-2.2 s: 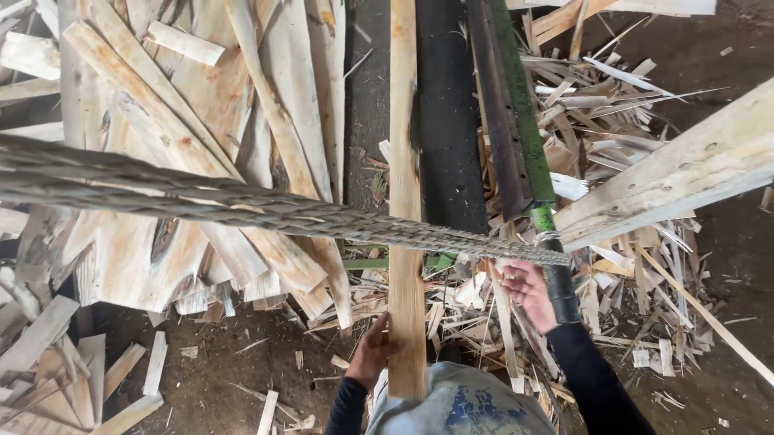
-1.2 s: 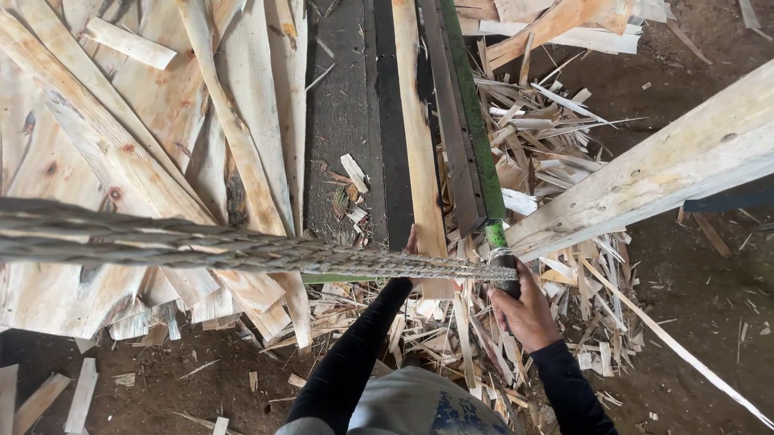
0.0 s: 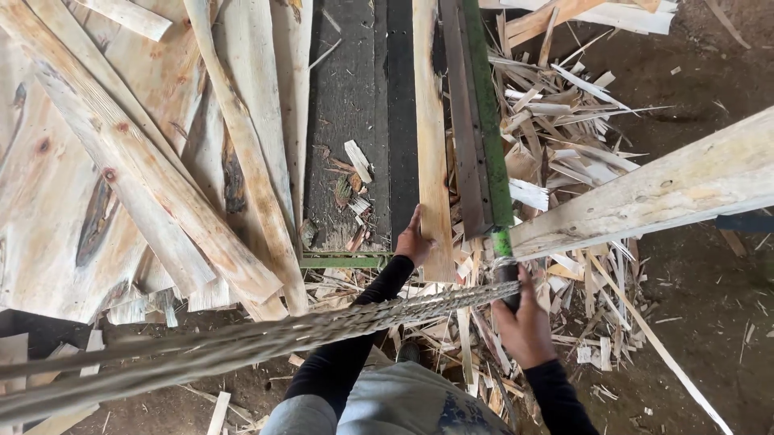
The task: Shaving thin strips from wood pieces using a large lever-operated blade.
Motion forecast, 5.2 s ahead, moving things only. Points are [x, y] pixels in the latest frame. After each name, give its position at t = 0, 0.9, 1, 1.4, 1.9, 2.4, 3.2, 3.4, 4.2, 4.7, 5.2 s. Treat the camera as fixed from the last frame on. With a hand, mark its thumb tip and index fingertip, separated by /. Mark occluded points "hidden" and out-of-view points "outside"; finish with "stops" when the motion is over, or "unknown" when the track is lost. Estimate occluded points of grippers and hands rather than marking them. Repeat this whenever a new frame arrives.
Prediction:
green lever blade with black handle: [474, 127] [471, 142] [483, 141] [473, 151] [463, 162] [459, 129] [471, 123] [466, 106] [473, 84] stops
long pale wood strip: [431, 127] [430, 139] [431, 140] [431, 146] [429, 149] [421, 126] [404, 153] [392, 150] [58, 185] stops
narrow wavy wood strip: [246, 139] [246, 139] [246, 139] [246, 139] [246, 139] [246, 139] [246, 139] [246, 139] [246, 139] [110, 220] [289, 175]
left hand: [436, 242]/[417, 202] [435, 234]/[417, 196] [434, 232]/[418, 195] [434, 229]/[420, 190] [431, 223]/[419, 190] [425, 229]/[408, 206] [391, 274]/[384, 265] [377, 285]/[368, 274] [236, 289]/[203, 281] [257, 294]/[248, 278] [369, 254]/[362, 234]
right hand: [496, 301]/[520, 266] [489, 303]/[510, 272] [502, 301]/[523, 264] [487, 310]/[507, 268] [460, 305]/[484, 267] [470, 303]/[498, 267] [487, 307]/[504, 273] [484, 301]/[500, 275] [335, 321]/[336, 306] [312, 303]/[310, 292] [392, 324]/[387, 310]

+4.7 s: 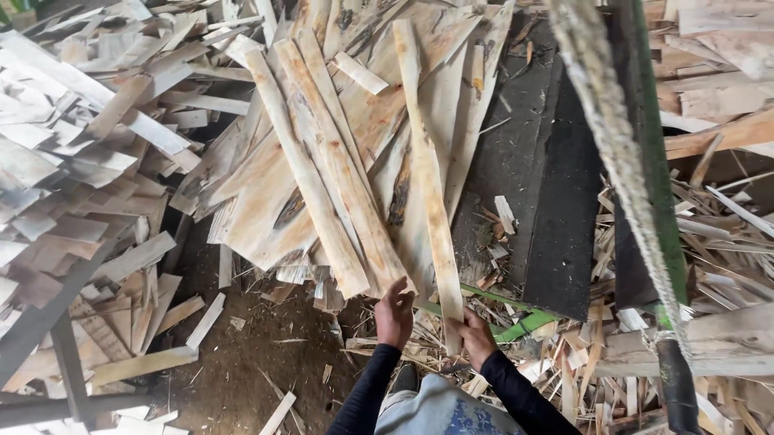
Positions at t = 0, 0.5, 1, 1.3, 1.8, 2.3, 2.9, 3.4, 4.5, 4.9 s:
green lever blade with black handle: [643, 169] [643, 169] [643, 169] [657, 183] [660, 182] [642, 198] [621, 206] [646, 208] [634, 197] [676, 191]
narrow wavy wood strip: [429, 181] [537, 186] [625, 222] [631, 234] [642, 239] [631, 235] [612, 221] [608, 227] [595, 204] [604, 192]
left hand: [409, 295]/[403, 280] [516, 292]/[508, 274] [543, 377]/[541, 347] [548, 383]/[545, 352] [557, 389]/[557, 359] [563, 394]/[557, 365] [560, 367]/[560, 346] [569, 313]/[563, 293] [507, 295]/[522, 302] [531, 301]/[533, 296]
right hand: [449, 320]/[445, 311] [516, 369]/[512, 355] [583, 389]/[587, 379] [702, 370]/[672, 353] [673, 375]/[683, 338] [636, 377]/[645, 358] [612, 382]/[630, 365] [635, 379]/[653, 360] [611, 369]/[631, 354] [651, 362]/[646, 348]

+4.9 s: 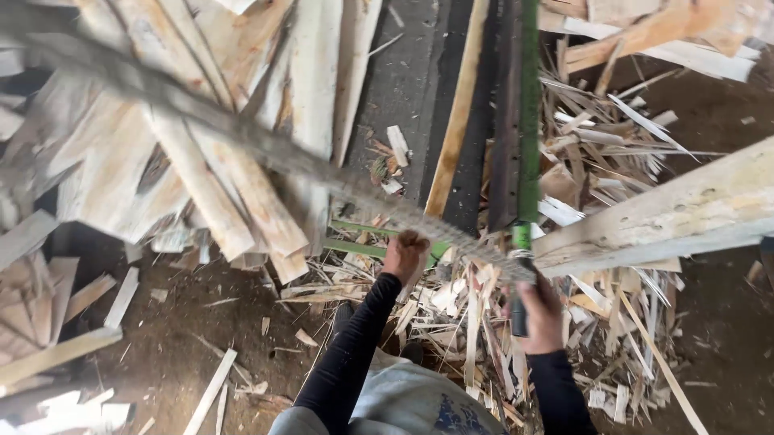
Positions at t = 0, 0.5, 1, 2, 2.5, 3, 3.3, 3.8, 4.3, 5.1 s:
green lever blade with black handle: [516, 121] [489, 173] hidden hidden hidden hidden hidden hidden hidden hidden
long pale wood strip: [175, 139] [175, 139] [175, 139] [175, 139] [183, 152] [172, 148] [152, 130] [141, 144] outside hidden
narrow wavy wood strip: [456, 127] [261, 141] outside hidden hidden hidden hidden hidden hidden hidden
bunch of long knotted wood strips: [239, 157] [239, 157] [239, 157] [239, 157] [233, 147] [237, 143] [217, 146] [220, 156] [50, 131] outside
left hand: [424, 243]/[427, 238] [343, 287]/[343, 279] [23, 406]/[10, 393] [243, 217]/[200, 209] [247, 213]/[231, 213] [237, 225]/[241, 220] [243, 223]/[259, 219] [202, 190]/[240, 183] [90, 199]/[95, 194] [146, 322]/[146, 320]
right hand: [509, 290]/[511, 276] [406, 299]/[400, 286] [279, 302]/[277, 286] [306, 209]/[312, 179] [279, 219]/[288, 191] [284, 199]/[282, 190] [263, 207]/[268, 193] [316, 247]/[321, 224] [250, 251]/[243, 218] [112, 279]/[110, 265]

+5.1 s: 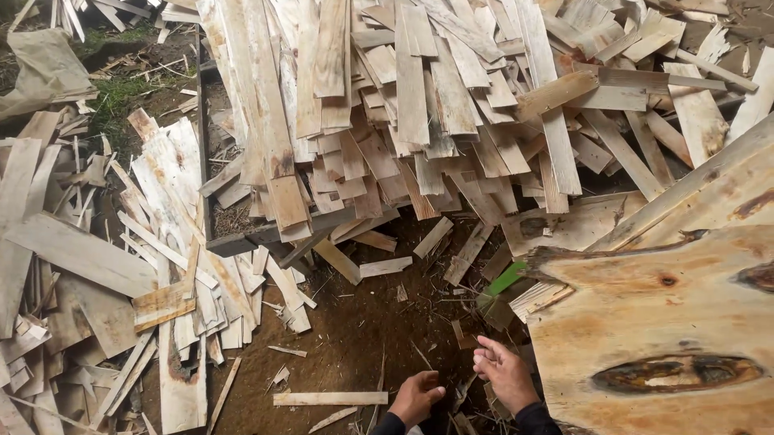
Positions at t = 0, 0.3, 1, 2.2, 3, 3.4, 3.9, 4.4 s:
bunch of long knotted wood strips: [269, 97] [269, 97] [269, 97] [337, 69] [311, 69] [290, 83] [270, 95] [252, 118]
flat tan wood slat: hidden hidden hidden outside outside outside outside [310, 53]
left hand: [439, 385]/[431, 368] [447, 325]/[440, 313] [312, 214]/[322, 214] [344, 120]/[324, 120] [324, 135]/[333, 132] [307, 140]/[307, 142] [276, 156]/[275, 150] [264, 164]/[255, 157]
right hand: [479, 355]/[482, 334] [475, 370]/[475, 356] [420, 216]/[418, 209] [348, 155]/[369, 147] [328, 179]/[344, 145] [315, 196]/[326, 168] [294, 193]/[304, 175] [376, 137]/[387, 111]

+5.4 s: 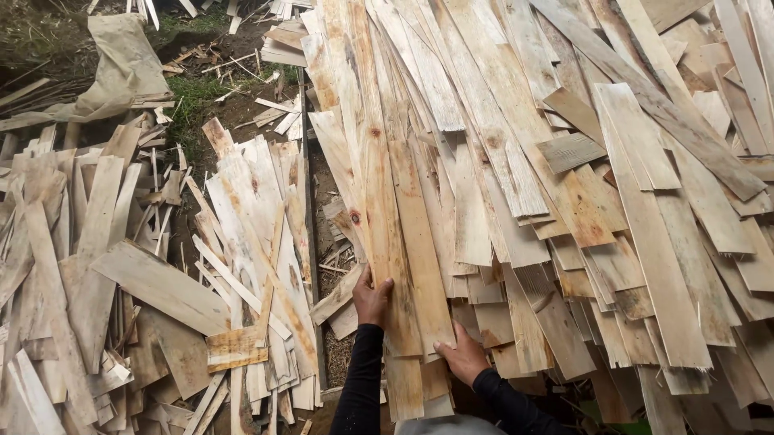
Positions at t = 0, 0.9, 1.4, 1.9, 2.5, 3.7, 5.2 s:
flat tan wood slat: [417, 236] [417, 234] [419, 215] [419, 215] hidden hidden hidden
left hand: [389, 279]/[369, 261] [374, 369]/[398, 374] [402, 392]/[404, 392] outside outside outside outside
right hand: [434, 344]/[455, 317] [427, 382]/[427, 382] [442, 394]/[447, 378] outside/[535, 425] outside outside outside

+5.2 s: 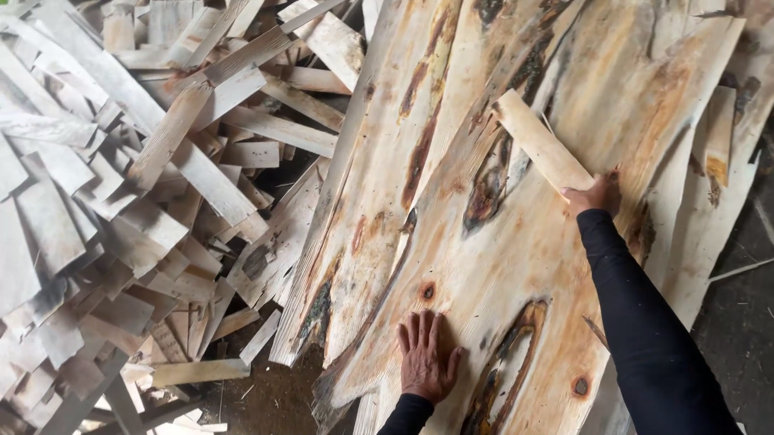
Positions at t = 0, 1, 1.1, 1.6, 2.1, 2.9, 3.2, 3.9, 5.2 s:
short rectangular wood piece: [544, 145] [201, 171] hidden hidden hidden hidden hidden hidden hidden
wide wood sheet with dark knotholes: [538, 230] [538, 230] [538, 230] [502, 232] [500, 238] [490, 235] [477, 243] [503, 233] [500, 230]
left hand: [458, 347]/[433, 313] [171, 282]/[166, 247] [165, 276]/[145, 246] [327, 366]/[316, 334] [317, 334]/[314, 327] [331, 423]/[345, 425] outside/[348, 426] outside/[345, 433] outside/[346, 418]
right hand: [564, 191]/[605, 172] [394, 421]/[391, 405] [395, 422]/[396, 402] outside/[507, 428] outside outside/[505, 427] outside/[510, 431] outside/[523, 414] [529, 427]/[525, 413]

